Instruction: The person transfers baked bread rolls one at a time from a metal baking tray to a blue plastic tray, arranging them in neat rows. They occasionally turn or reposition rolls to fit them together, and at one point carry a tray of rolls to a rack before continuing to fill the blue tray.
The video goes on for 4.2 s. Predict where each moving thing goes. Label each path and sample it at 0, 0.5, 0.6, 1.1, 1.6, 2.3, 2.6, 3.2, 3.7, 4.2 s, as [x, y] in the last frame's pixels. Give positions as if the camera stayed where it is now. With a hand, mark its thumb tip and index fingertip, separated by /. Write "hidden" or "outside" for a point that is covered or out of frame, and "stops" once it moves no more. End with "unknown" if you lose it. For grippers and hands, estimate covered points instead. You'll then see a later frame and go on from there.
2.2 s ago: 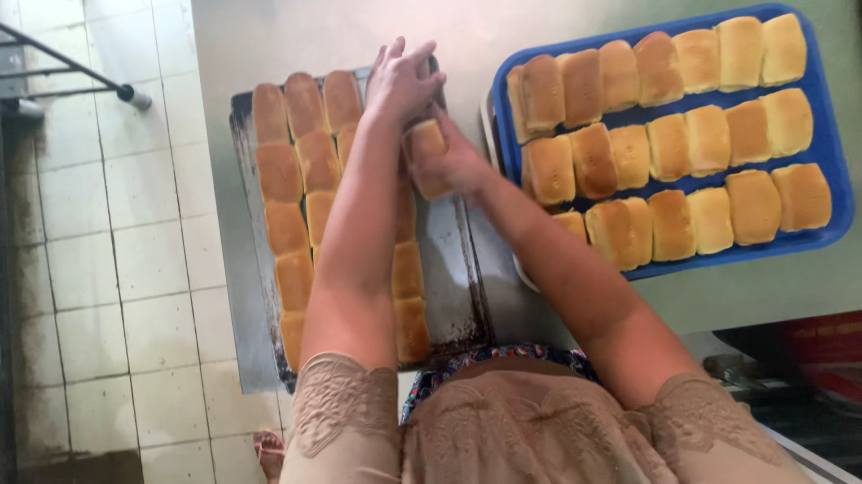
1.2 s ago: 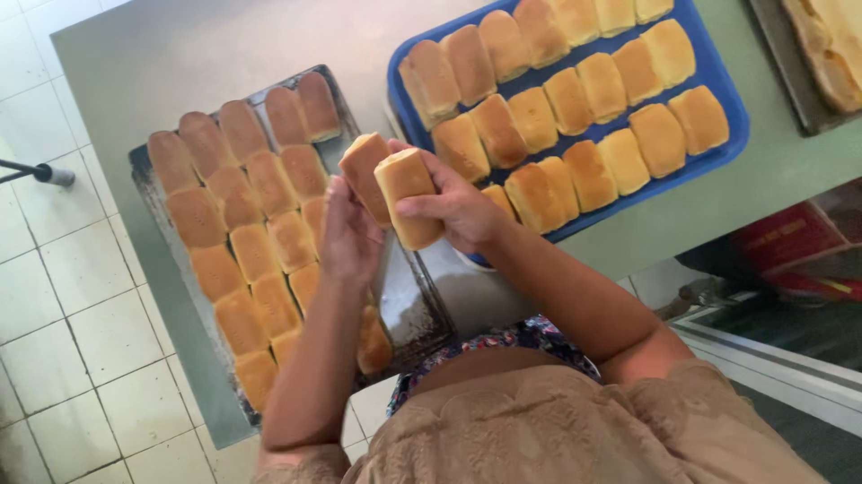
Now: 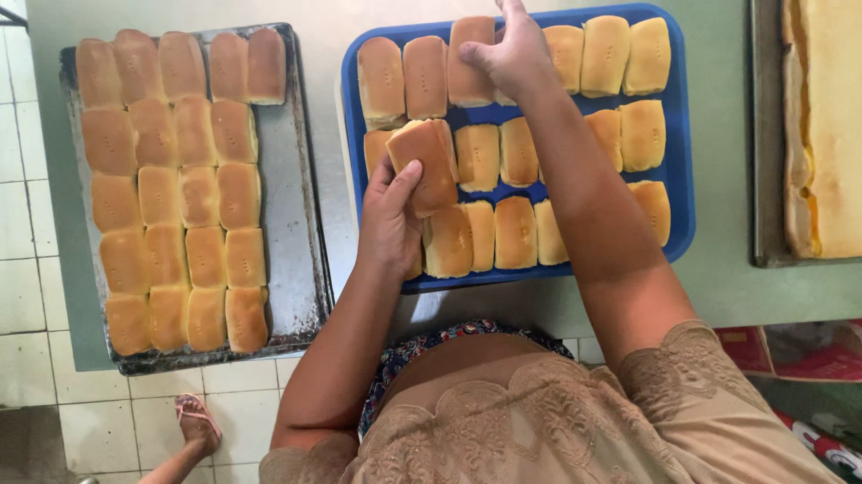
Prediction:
dark brown bread roll: [424, 165] [471, 132] [484, 136] [479, 150] [465, 155] stops
browned bread roll: [267, 65] [267, 65] [267, 65] [267, 65] [267, 65] [277, 60] [262, 60] [241, 92] [385, 150] [482, 230]
browned bread roll: [229, 66] [229, 66] [229, 66] [229, 66] [229, 66] [245, 57] [216, 63] [200, 36] [213, 145] [405, 233]
left hand: [415, 164]/[415, 137] [445, 127]/[451, 97] [444, 140]/[430, 105] [424, 179]/[382, 135] [333, 145]/[289, 107] [258, 30]/[244, 14] [253, 73]/[236, 32] [208, 6]/outside [185, 124]/[209, 102] [406, 229]/[391, 182]
right hand: [464, 53]/outside [486, 115]/[489, 71] [493, 130]/[499, 83] [480, 148]/[504, 105] [315, 71]/[314, 54] [274, 64]/[288, 28] [277, 82]/[263, 33] [249, 86]/[252, 61] [407, 162]/[426, 94] [481, 230]/[496, 192]

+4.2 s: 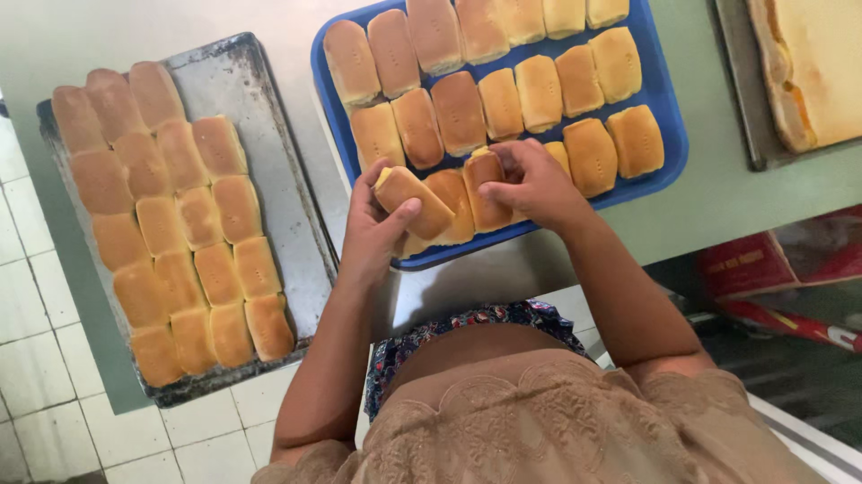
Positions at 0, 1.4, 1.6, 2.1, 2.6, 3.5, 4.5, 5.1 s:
browned bread roll: [414, 203] [469, 4] [455, 15] [411, 49] stops
golden bread roll: [220, 145] [220, 145] [220, 145] [240, 139] [237, 141] [257, 142] [279, 141] [249, 143]
golden bread roll: [237, 208] [237, 208] [237, 208] [237, 208] [237, 208] [252, 210] [256, 210] [245, 211]
left hand: [413, 203]/[388, 163] [445, 216]/[423, 175] [307, 214]/[269, 191] [292, 225]/[248, 198] [228, 149]/[214, 123] [234, 135]/[235, 117] [260, 161]/[256, 145] [259, 208]/[250, 179]
right hand: [486, 191]/[492, 152] outside [399, 19]/outside [241, 147]/[253, 124] [242, 141]/[243, 126] [265, 140]/[266, 124] [282, 133]/[294, 119] [269, 204]/[283, 169]

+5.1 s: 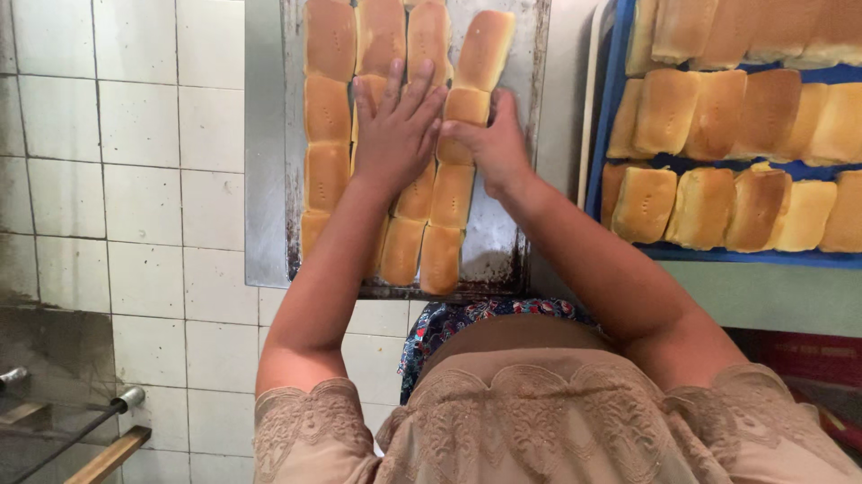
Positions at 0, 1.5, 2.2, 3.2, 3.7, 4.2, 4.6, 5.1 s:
golden bread roll: [485, 50] [523, 64] [519, 68] [501, 71] stops
golden bread roll: [463, 124] [505, 132] [494, 133] [482, 139] stops
pale golden bread roll: [451, 195] [482, 198] [472, 198] [432, 213] [570, 176] [821, 186] [746, 111] [819, 110]
golden bread roll: [440, 259] [460, 262] [459, 270] [440, 296] [543, 258] [706, 253] [728, 197] outside
left hand: [436, 123]/[441, 88] [430, 189]/[430, 156] [478, 217]/[457, 181] [414, 229]/[434, 226] [505, 226]/[517, 209] [640, 226]/[636, 222] [646, 173]/[648, 161] [739, 164]/[735, 130]
right hand: [450, 123]/[475, 91] [475, 202]/[485, 175] [495, 138]/[472, 141] [473, 148]/[450, 160] [553, 166]/[557, 126] [837, 174]/[838, 145] [752, 96]/[773, 60] [776, 166]/[796, 115]

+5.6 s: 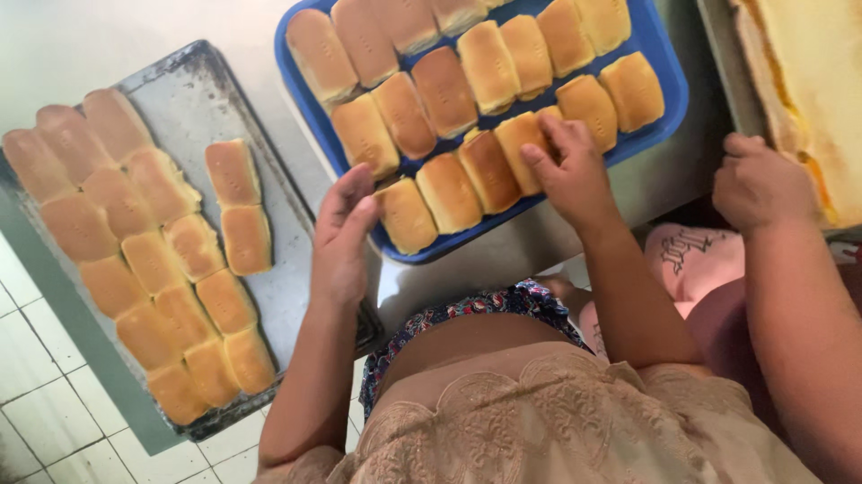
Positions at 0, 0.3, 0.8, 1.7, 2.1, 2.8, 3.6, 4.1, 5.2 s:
golden bread roll: [232, 172] [232, 172] [232, 172] [256, 182] [260, 179] [526, 109] outside stops
golden bread roll: [246, 238] [256, 227] [269, 211] [248, 251] [248, 254] [359, 234] [517, 185] [498, 204] [480, 184]
golden bread roll: [528, 151] [528, 155] [528, 155] [528, 155] [528, 155] [528, 155] [543, 134] [517, 166] [517, 124]
left hand: [369, 204]/[365, 170] [278, 231]/[262, 203] [305, 211]/[232, 173] [291, 244]/[215, 200] [291, 256]/[243, 218] [340, 216]/[349, 186] [522, 208]/[521, 154] [509, 222]/[495, 166] [493, 205]/[491, 145]
right hand: [527, 153]/[545, 113] [542, 135]/[552, 113] [402, 146]/[397, 126] [245, 165]/[236, 166] [249, 167]/[243, 152] [541, 118]/[568, 58] [552, 155]/[572, 137] [532, 197]/[463, 134] [520, 164]/[551, 122]

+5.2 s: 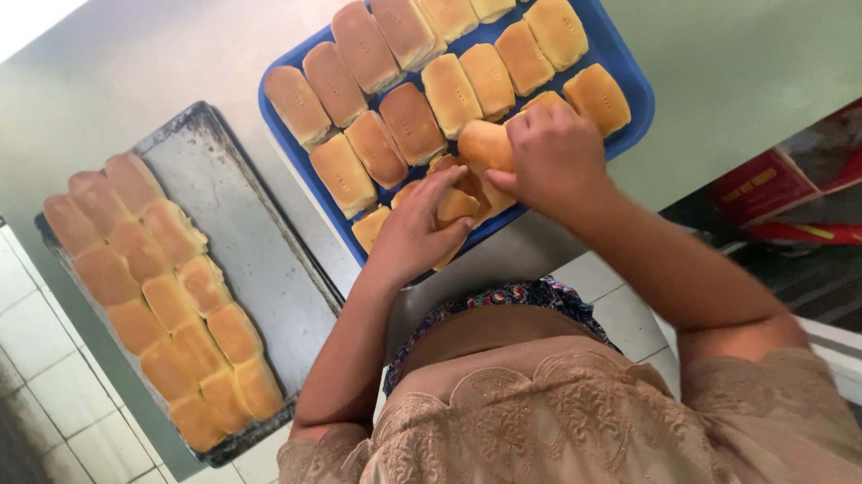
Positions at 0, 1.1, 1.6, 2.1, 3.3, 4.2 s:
golden bread roll: [455, 206] [491, 173] [491, 173] [491, 173] hidden hidden
golden bread roll: [488, 145] [494, 73] [473, 66] [479, 67] [491, 63] [491, 63]
browned bread roll: [98, 203] [98, 203] [98, 203] [98, 203] [111, 197] [68, 227]
left hand: [470, 225]/[462, 168] [475, 67]/[446, 15] [481, 125]/[439, 40] [487, 115]/[450, 48] [265, 213]/[202, 195] [263, 216]/[203, 195]
right hand: [498, 182]/[522, 140] [497, 89]/[492, 27] [469, 62]/[466, 24] [489, 73]/[481, 35] [130, 180]/[133, 140] [148, 208]/[117, 178]

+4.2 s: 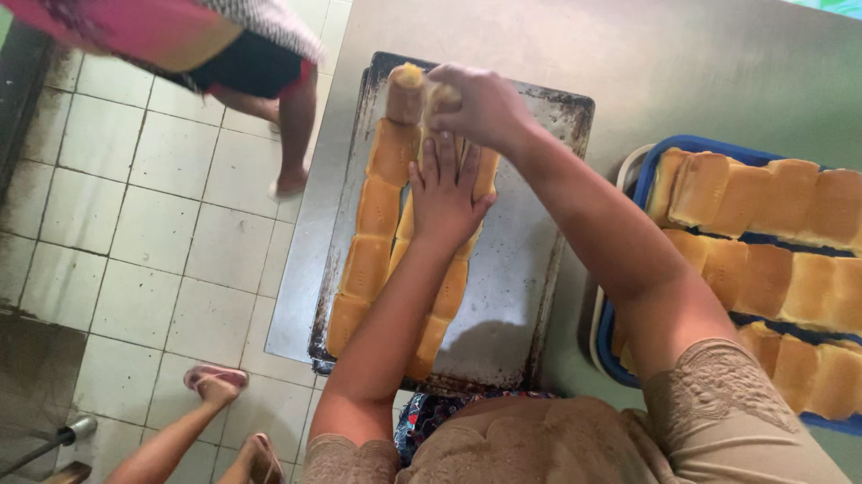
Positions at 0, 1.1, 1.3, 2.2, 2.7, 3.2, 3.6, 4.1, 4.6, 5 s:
browned bread roll: [442, 105] [532, 177] stops
browned bread roll: [404, 95] [414, 93] [419, 91] [499, 217] [496, 291] stops
browned bread roll: [486, 109] [486, 109] [486, 109] [486, 109] [479, 109] [482, 102] [513, 198] [502, 228] stops
left hand: [492, 197]/[474, 142] [422, 127]/[381, 86] [420, 126]/[394, 86] [471, 148]/[447, 104] [493, 173]/[454, 117] [489, 167]/[439, 106] [469, 147]/[458, 121] [450, 128]/[444, 102] [478, 208]/[434, 162] [476, 208]/[432, 163]
right hand: [439, 117]/[438, 74] [524, 178]/[509, 161] [484, 127]/[487, 111] [500, 227]/[479, 201] [470, 88]/[495, 67] [468, 111]/[489, 70] [507, 205]/[506, 165] [476, 172]/[474, 154] [459, 153]/[470, 136] [475, 179]/[459, 147]

